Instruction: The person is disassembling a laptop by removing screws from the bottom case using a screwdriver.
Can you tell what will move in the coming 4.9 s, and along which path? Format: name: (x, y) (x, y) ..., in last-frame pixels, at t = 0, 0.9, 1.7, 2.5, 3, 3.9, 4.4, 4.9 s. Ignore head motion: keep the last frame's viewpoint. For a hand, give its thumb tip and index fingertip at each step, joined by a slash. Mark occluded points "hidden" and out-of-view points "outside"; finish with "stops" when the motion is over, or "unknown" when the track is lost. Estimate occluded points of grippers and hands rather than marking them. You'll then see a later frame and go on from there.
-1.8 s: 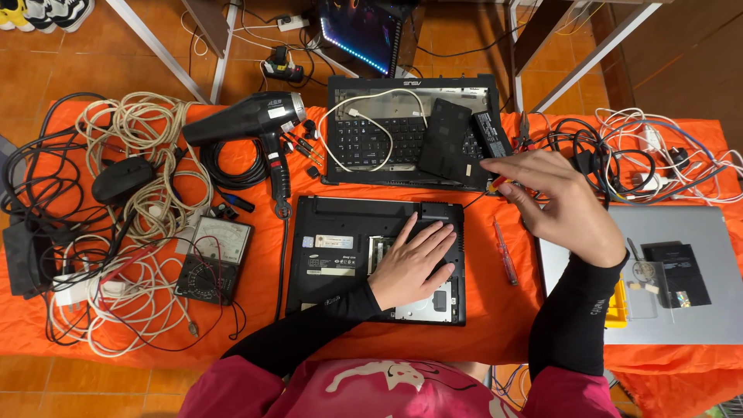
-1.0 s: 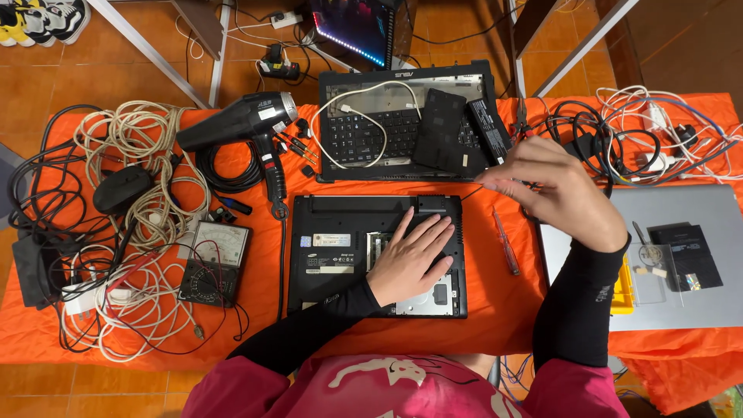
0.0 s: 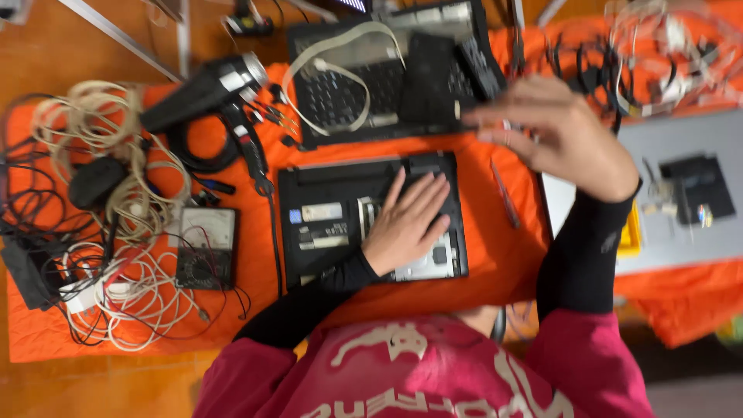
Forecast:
yellow and red handled screwdriver: (488, 129) (484, 137) (473, 141) stops
right hand: (483, 144)/(471, 119) (476, 144)/(468, 120) (477, 144)/(461, 123) (482, 144)/(466, 121) (488, 143)/(462, 118) (479, 142)/(463, 100) (479, 142)/(464, 102) (478, 148)/(466, 116)

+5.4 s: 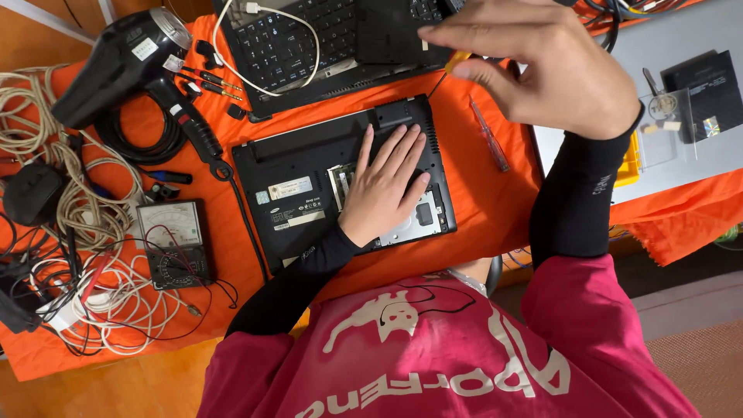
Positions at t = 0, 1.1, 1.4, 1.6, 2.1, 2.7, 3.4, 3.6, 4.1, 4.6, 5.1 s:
yellow and red handled screwdriver: (453, 64) (467, 42) (469, 41) (466, 59) (442, 76) stops
left hand: (425, 178)/(420, 135) (419, 140)/(419, 112) (418, 144)/(419, 112) (416, 146)/(420, 116) (417, 141)/(419, 111) (417, 148)/(421, 117) stops
right hand: (466, 70)/(444, 43) (465, 52)/(453, 23) (458, 49)/(448, 21) (461, 61)/(442, 28) (436, 79)/(416, 47) (439, 75)/(445, 51) (449, 75)/(445, 59) (447, 73)/(447, 56) (454, 65)/(455, 49) (447, 69)/(452, 53) (442, 76)/(446, 60)

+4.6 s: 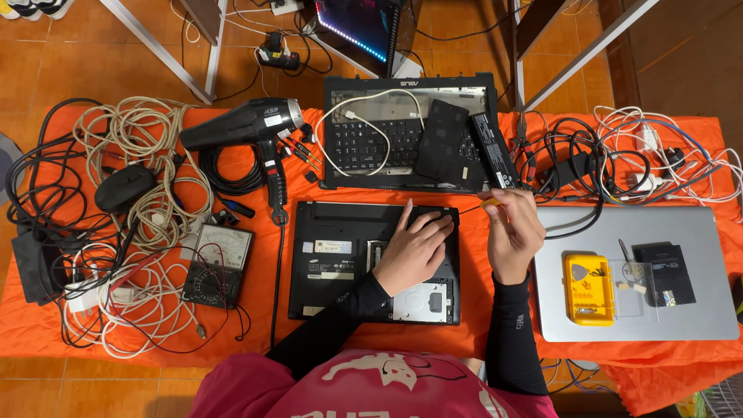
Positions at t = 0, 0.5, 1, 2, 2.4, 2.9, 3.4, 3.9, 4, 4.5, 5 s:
yellow and red handled screwdriver: (484, 203) (484, 205) (487, 204) (490, 208) (492, 207) (487, 208) (490, 207) (496, 211) (497, 210) (508, 220) (580, 253)
left hand: (442, 245)/(449, 226) (442, 246)/(449, 227) (443, 245)/(451, 225) (442, 246)/(450, 226) (442, 246)/(449, 226) (442, 246)/(450, 226) (443, 247)/(450, 227) (445, 246)/(446, 218) (446, 246)/(446, 217) (445, 245)/(445, 218) (423, 254)/(409, 212)
right hand: (485, 200)/(490, 191) (480, 203)/(485, 194) (485, 201)/(495, 192) (493, 207)/(500, 190) (491, 202)/(498, 193) (480, 206)/(492, 196) (486, 205)/(497, 194) (493, 211)/(513, 195) (494, 211)/(515, 194) (510, 219)/(536, 210) (609, 259)/(635, 277)

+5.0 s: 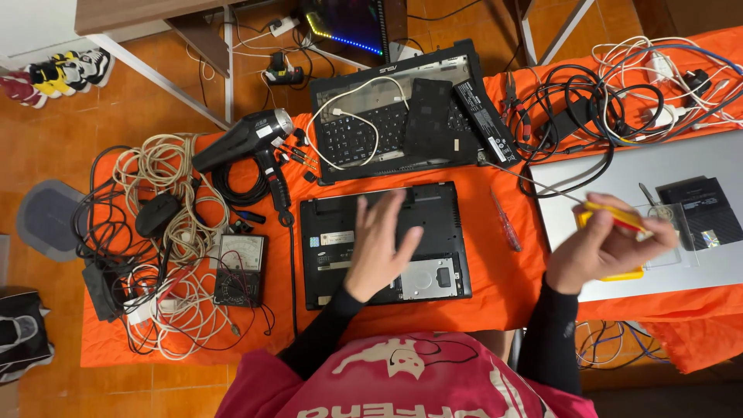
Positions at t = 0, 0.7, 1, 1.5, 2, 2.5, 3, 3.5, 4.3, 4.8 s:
yellow and red handled screwdriver: (577, 203) (610, 228) (599, 226) (606, 227) (660, 266) (685, 264) (700, 261) (713, 283) (686, 267) (684, 266)
black Samsung laptop: (384, 245) (389, 246) (400, 246) (410, 243) stops
left hand: (416, 229)/(398, 191) (329, 256)/(303, 235) (341, 258)/(317, 234) (337, 229)/(327, 216) (331, 205)/(329, 191) (330, 205)/(332, 197) (326, 203)/(330, 194) (327, 196)/(332, 190) stops
right hand: (607, 204)/(640, 219) (639, 239)/(660, 251) (629, 239)/(657, 245) (629, 233)/(652, 229) (700, 284)/(698, 274) (734, 312)/(699, 292) (742, 311)/(731, 294) outside (716, 291)/(711, 284) (716, 290)/(704, 284)

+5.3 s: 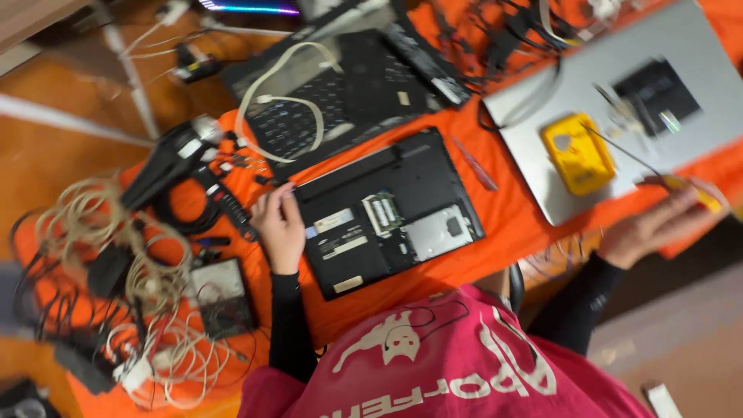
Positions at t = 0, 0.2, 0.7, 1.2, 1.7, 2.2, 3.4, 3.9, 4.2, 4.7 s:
yellow and red handled screwdriver: (659, 175) (656, 179) (660, 185) (619, 177) (543, 177) (468, 173) (378, 162) (362, 156) (356, 147) (353, 154)
left hand: (284, 193)/(289, 185) (286, 196)/(290, 186) (284, 196)/(288, 187) (285, 196)/(287, 186) (276, 197)/(278, 188) (277, 194)/(279, 184) (254, 173)/(254, 156) (291, 199)/(270, 169) (310, 213)/(296, 178) (310, 209)/(302, 188)
right hand: (693, 195)/(685, 187) (687, 203)/(683, 191) (699, 210)/(688, 199) (664, 199)/(653, 191) (587, 189)/(577, 179) (506, 179)/(503, 168) (407, 150)/(402, 144) (392, 141)/(388, 136) (383, 128)/(378, 124) (377, 138)/(372, 134)

